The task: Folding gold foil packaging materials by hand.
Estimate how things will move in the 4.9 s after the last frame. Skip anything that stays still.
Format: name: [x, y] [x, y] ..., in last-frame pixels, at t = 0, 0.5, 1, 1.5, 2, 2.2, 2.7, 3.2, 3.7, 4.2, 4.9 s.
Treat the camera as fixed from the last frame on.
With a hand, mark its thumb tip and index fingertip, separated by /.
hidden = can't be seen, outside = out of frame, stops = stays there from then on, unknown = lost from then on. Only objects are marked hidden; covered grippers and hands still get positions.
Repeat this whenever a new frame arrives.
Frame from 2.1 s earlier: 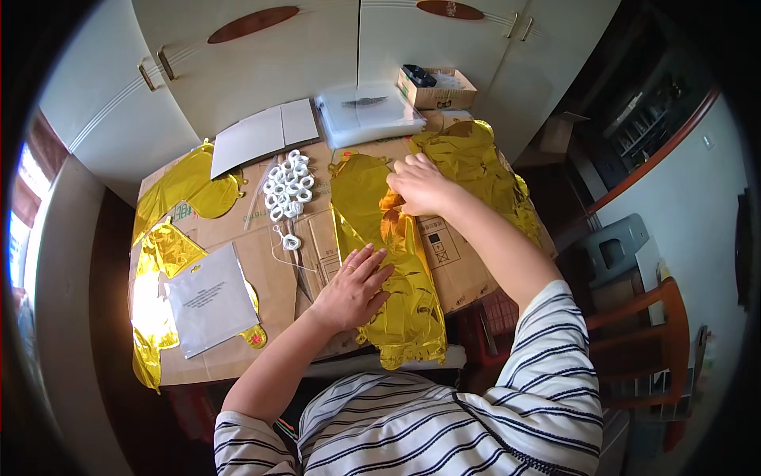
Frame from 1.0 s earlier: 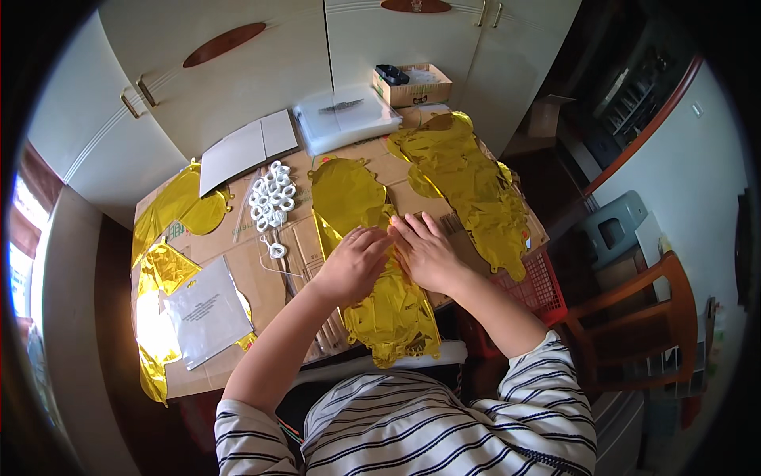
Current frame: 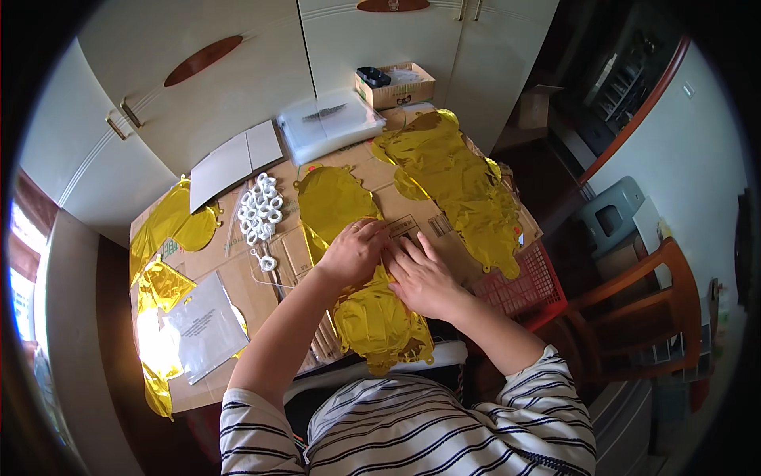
left hand: [378, 247]/[388, 230] [377, 233]/[379, 214] [384, 236]/[378, 205] stops
right hand: [391, 285]/[388, 251] [392, 286]/[389, 254] [393, 287]/[389, 254] [418, 339]/[408, 305] [437, 318]/[423, 297] [431, 319]/[419, 307] [440, 335]/[440, 320] [418, 327]/[418, 333] [421, 334]/[422, 332] [421, 321]/[415, 326] [419, 324]/[416, 331]

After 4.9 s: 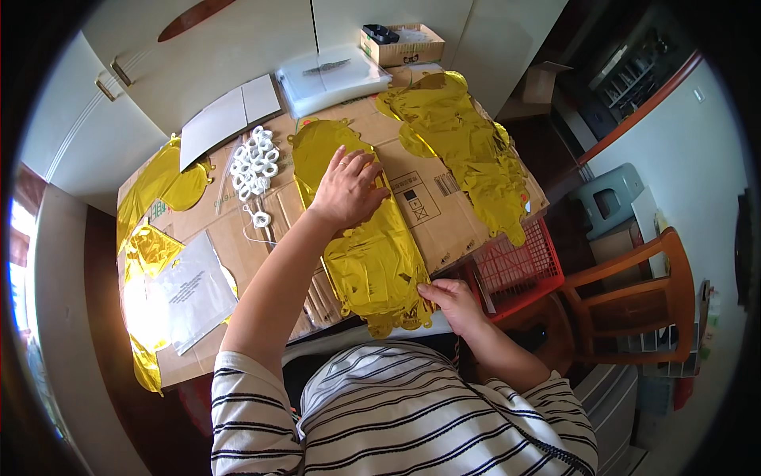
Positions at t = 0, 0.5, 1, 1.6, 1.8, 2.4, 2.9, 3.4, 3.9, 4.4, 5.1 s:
folded gold foil balloon: [359, 228] [360, 221] [360, 220] [360, 222] [358, 225] [361, 226] [362, 228] [366, 229] [360, 231] [362, 248] [352, 278]
left hand: [383, 190]/[379, 162] [388, 244]/[389, 208] [389, 243]/[388, 208] [391, 212]/[390, 185] [389, 213]/[389, 183] [392, 213]/[389, 183] [391, 211]/[385, 189] [344, 264]/[344, 228] [349, 297]/[359, 279] [368, 318]/[374, 302] [384, 286]/[424, 279]
right hand: [419, 288]/[415, 295] [421, 284]/[419, 298] [408, 263]/[405, 244] [406, 270]/[405, 242] [403, 266]/[398, 227] [443, 312]/[434, 290] [424, 282]/[406, 269] [419, 288]/[409, 277] [420, 290]/[408, 278] [422, 319]/[416, 309] [432, 352]/[431, 338]

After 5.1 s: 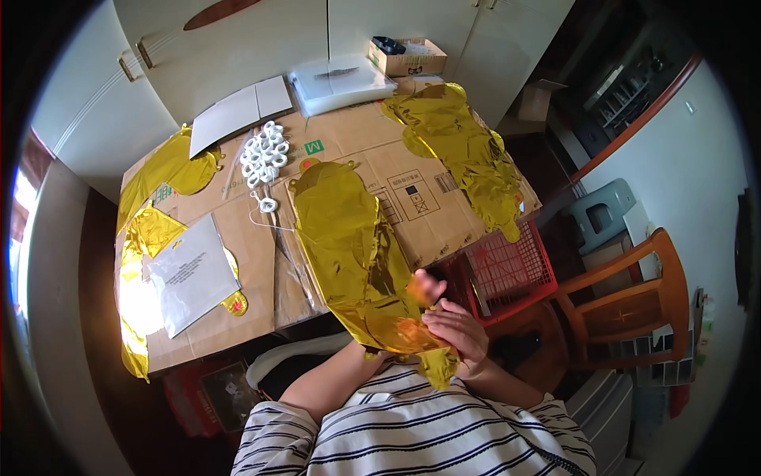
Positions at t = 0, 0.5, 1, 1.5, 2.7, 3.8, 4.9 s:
folded gold foil balloon: [354, 264] [401, 234] [392, 218] [376, 227] [377, 243] [379, 239] [387, 238]
left hand: [384, 276]/[423, 270] [406, 280]/[408, 267] [390, 252]/[368, 229] [374, 280]/[336, 237] [350, 314]/[340, 278] [353, 272]/[351, 243] [342, 211]/[320, 203]
right hand: [432, 338]/[431, 323] [468, 293]/[461, 275] [441, 295]/[426, 281] [472, 320]/[440, 290] [419, 292]/[410, 288] [423, 283]/[417, 285] [430, 281]/[417, 279]

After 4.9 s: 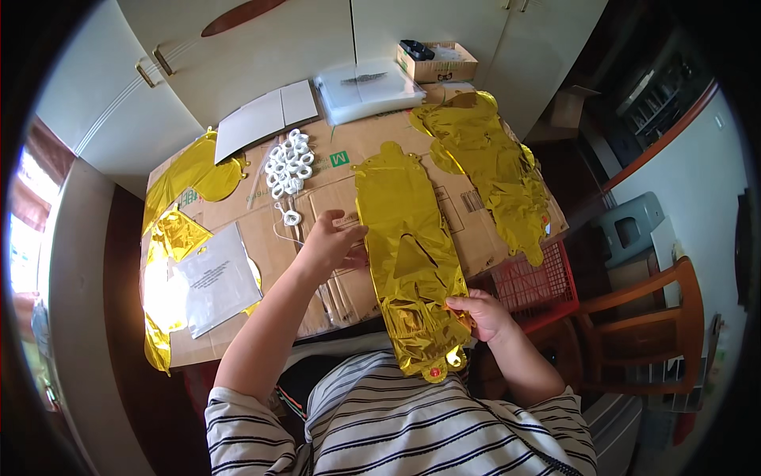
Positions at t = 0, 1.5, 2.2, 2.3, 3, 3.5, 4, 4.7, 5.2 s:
folded gold foil balloon: [409, 255] [400, 250] [394, 225] [398, 217] stops
left hand: [365, 227]/[344, 215] [362, 241]/[334, 209] [352, 215]/[333, 173] [356, 206]/[346, 172] [353, 205]/[349, 181] [355, 207]/[348, 180] [355, 206]/[347, 175] [346, 180]/[337, 151] [361, 242]/[364, 226]
right hand: [449, 299]/[436, 296] [443, 295]/[437, 296] [432, 248]/[428, 249] [433, 238]/[430, 240] [432, 208]/[432, 214] [407, 234]/[413, 208] [383, 282]/[369, 248] stops

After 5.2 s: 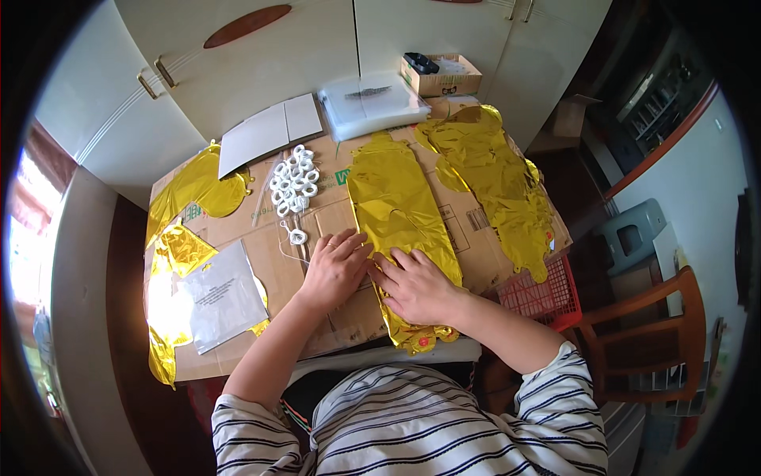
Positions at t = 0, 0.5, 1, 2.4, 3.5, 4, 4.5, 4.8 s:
left hand: [367, 262]/[370, 245] [363, 243]/[360, 220] [363, 206]/[354, 190] [390, 231]/[372, 190] [389, 230]/[371, 188] [422, 251]/[412, 208] [424, 253]/[414, 209] unknown
right hand: [386, 299]/[375, 268] [387, 300]/[375, 272] [387, 301]/[374, 270] [386, 308]/[375, 277] [400, 329]/[387, 307] [401, 326]/[385, 305] [452, 263]/[447, 239] [450, 264]/[445, 241]

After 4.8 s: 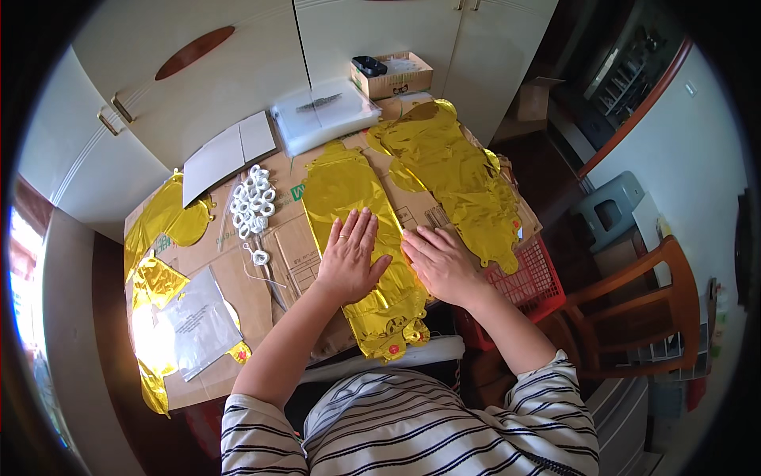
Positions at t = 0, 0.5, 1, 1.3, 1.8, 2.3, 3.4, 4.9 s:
right hand: [415, 266]/[407, 243] [417, 267]/[407, 245] [416, 268]/[405, 245] [416, 269]/[405, 246] [418, 270]/[406, 246] [432, 304]/[424, 282] [399, 296]/[404, 245] [408, 245]/[400, 232]

